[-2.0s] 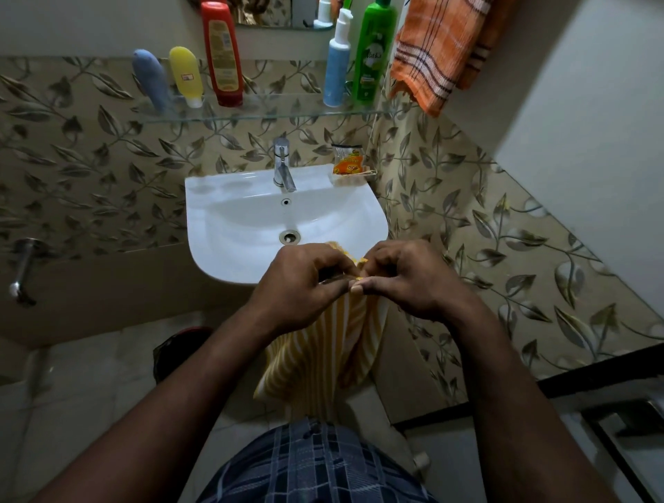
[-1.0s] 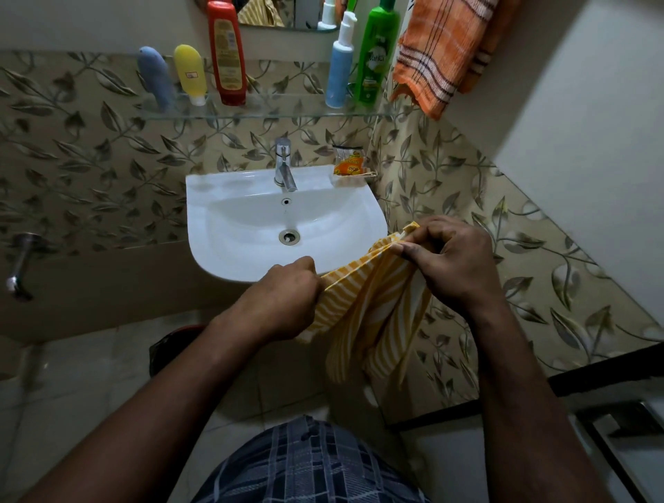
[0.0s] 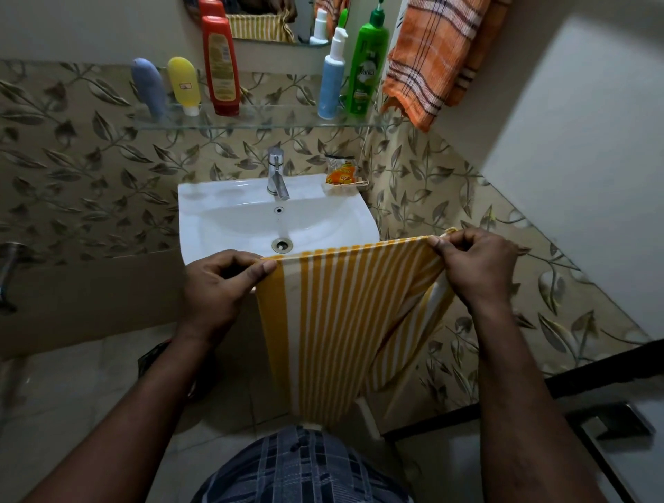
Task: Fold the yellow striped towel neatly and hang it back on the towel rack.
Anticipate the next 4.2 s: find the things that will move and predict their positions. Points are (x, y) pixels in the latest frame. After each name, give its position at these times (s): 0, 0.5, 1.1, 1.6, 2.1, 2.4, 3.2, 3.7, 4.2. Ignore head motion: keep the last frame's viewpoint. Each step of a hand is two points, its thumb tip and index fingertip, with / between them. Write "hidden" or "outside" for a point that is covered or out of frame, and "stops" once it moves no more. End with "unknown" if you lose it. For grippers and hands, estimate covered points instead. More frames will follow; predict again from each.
yellow and white striped towel: (344, 322) (339, 313) (334, 323) (318, 370) (332, 360) (331, 348) (320, 353) (333, 312) (329, 316)
left hand: (270, 264)/(266, 266) (259, 257)/(247, 260) (298, 257)/(315, 250) (342, 276)/(342, 262) (339, 276)/(327, 269) (340, 268)/(325, 265) (337, 258)/(316, 252) (328, 232)/(321, 212) (318, 207)/(315, 183)
right hand: (431, 233)/(439, 238) (427, 239)/(437, 243) (431, 257)/(430, 246) (361, 287)/(366, 272) (360, 278)/(364, 268) (351, 274)/(354, 264) (346, 274)/(340, 259) (382, 248)/(391, 236) (342, 272)/(352, 258)

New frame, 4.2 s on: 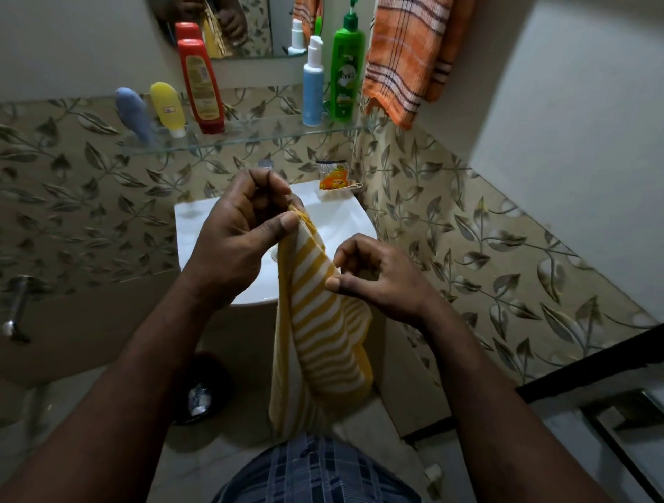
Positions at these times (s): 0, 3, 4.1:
yellow and white striped towel: (316, 327) (258, 285) (310, 306)
left hand: (294, 218)/(288, 195) (136, 161)/(129, 164) (189, 268)/(214, 258)
right hand: (327, 280)/(338, 265) (382, 269)/(398, 277) (417, 234)/(420, 223)

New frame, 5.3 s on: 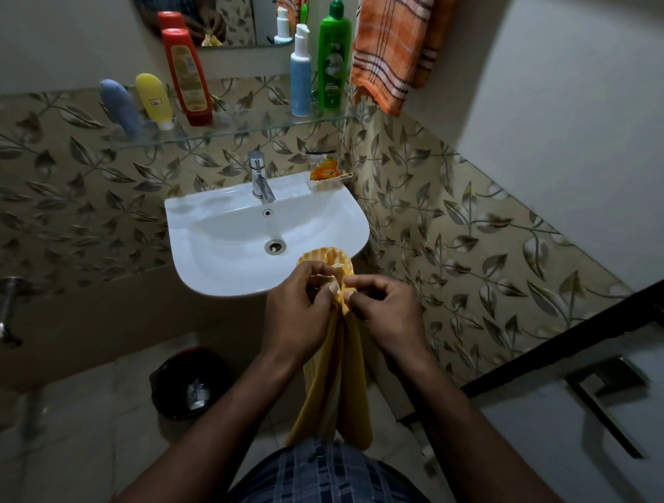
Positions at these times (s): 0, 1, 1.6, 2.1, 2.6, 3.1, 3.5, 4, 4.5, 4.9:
yellow and white striped towel: (334, 368) (322, 354) (324, 341) (322, 334) (302, 341) (301, 361) (295, 361) (291, 343) (312, 341) (301, 328)
left hand: (332, 283)/(335, 273) (330, 295)/(333, 280) (334, 298)/(337, 287) (297, 305)/(303, 296) (290, 315)/(292, 314) (278, 336)/(283, 331) (260, 352)/(271, 342) (264, 309)/(272, 302) (246, 306)/(258, 297) (256, 293)/(265, 286)
right hand: (345, 290)/(346, 279) (341, 290)/(354, 289) (357, 295)/(362, 276) (379, 293)/(370, 289) (355, 324)/(335, 321) (335, 351)/(339, 334) (329, 351)/(348, 331) (329, 338)/(334, 315) (331, 318)/(347, 301) (334, 307)/(354, 297)

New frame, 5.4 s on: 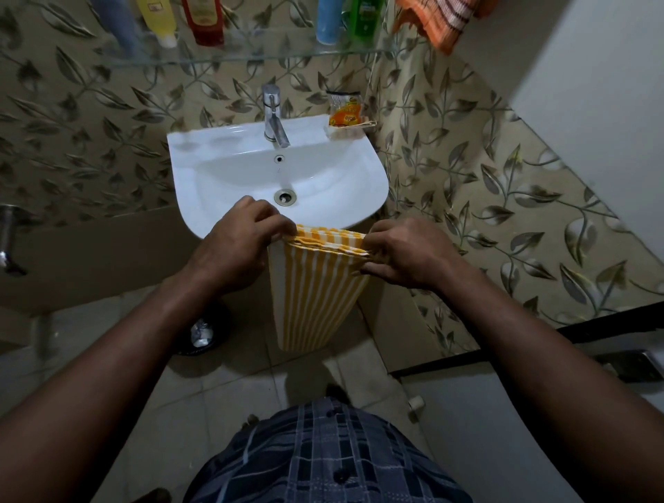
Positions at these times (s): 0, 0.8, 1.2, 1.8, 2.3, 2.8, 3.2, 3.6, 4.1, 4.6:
yellow and white striped towel: (315, 288) (310, 284) (329, 295) (320, 290) (329, 284) (343, 270) (354, 259) (351, 208) (453, 124) outside
left hand: (267, 232)/(287, 226) (285, 243)/(309, 232) (277, 264)/(296, 250) (274, 241)/(301, 227) (269, 237)/(292, 221) (289, 186)/(306, 182) (310, 154)/(318, 149) (323, 97)/(362, 103) outside outside
right hand: (358, 268)/(365, 248) (362, 269)/(369, 253) (361, 267)/(365, 260) (362, 251)/(381, 241) (360, 248)/(371, 239) (394, 213)/(405, 181) (419, 177)/(425, 168) (478, 125)/(506, 133) outside outside

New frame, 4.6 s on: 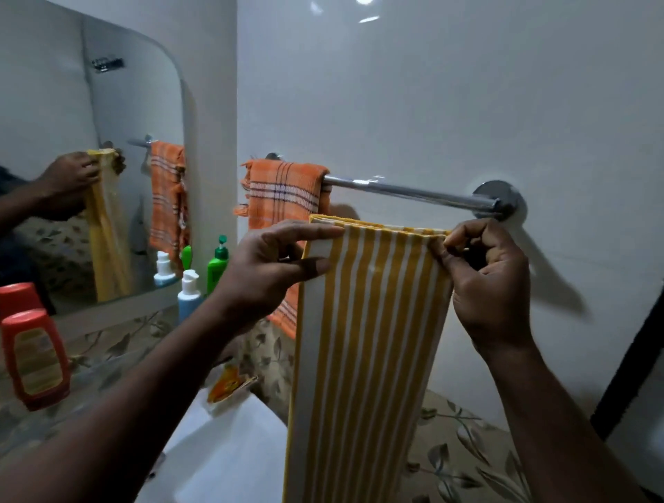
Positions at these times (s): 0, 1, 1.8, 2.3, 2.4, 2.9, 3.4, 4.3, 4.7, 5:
yellow and white striped towel: (361, 368) (379, 306) (368, 302) (362, 301) (360, 301) (376, 356) (365, 419) (393, 300) (394, 304) (380, 313)
left hand: (325, 263)/(332, 231) (368, 163)/(379, 159) (369, 161)/(373, 128) (358, 169)/(357, 125) (352, 170)/(350, 124) (368, 229)/(383, 200) (376, 314)/(401, 280) (375, 170)/(391, 137) (376, 158)/(383, 166) unknown
right hand: (439, 245)/(450, 246) (443, 172)/(443, 162) (465, 141)/(444, 138) (457, 131)/(459, 122) (462, 135)/(465, 125) (511, 225)/(483, 204) (491, 310)/(526, 293) (429, 168)/(459, 130) (433, 175)/(445, 188) (383, 181)/(446, 194)

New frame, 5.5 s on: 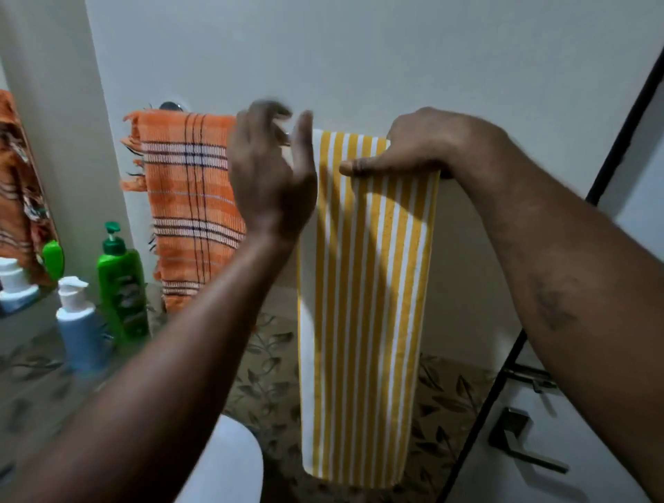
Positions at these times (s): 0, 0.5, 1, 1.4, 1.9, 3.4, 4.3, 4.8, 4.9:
yellow and white striped towel: (363, 301) (358, 288) (343, 296) (320, 297) (322, 297) (332, 283) (322, 281) (326, 265) (324, 269)
left hand: (303, 114)/(289, 121) (330, 199)/(327, 193) (313, 164)/(310, 173) (303, 140)/(311, 155) (303, 136)/(311, 153) (356, 150)/(357, 121) (344, 132)/(343, 127) (340, 132)/(339, 138) (345, 128)/(332, 145)
right hand: (339, 169)/(395, 159) (343, 178)/(389, 162) (348, 180)/(387, 149) (324, 177)/(362, 135) (371, 215)/(374, 216) (406, 179)/(434, 178) (385, 149)/(411, 117) (381, 154)/(396, 142) (383, 148)/(393, 144)

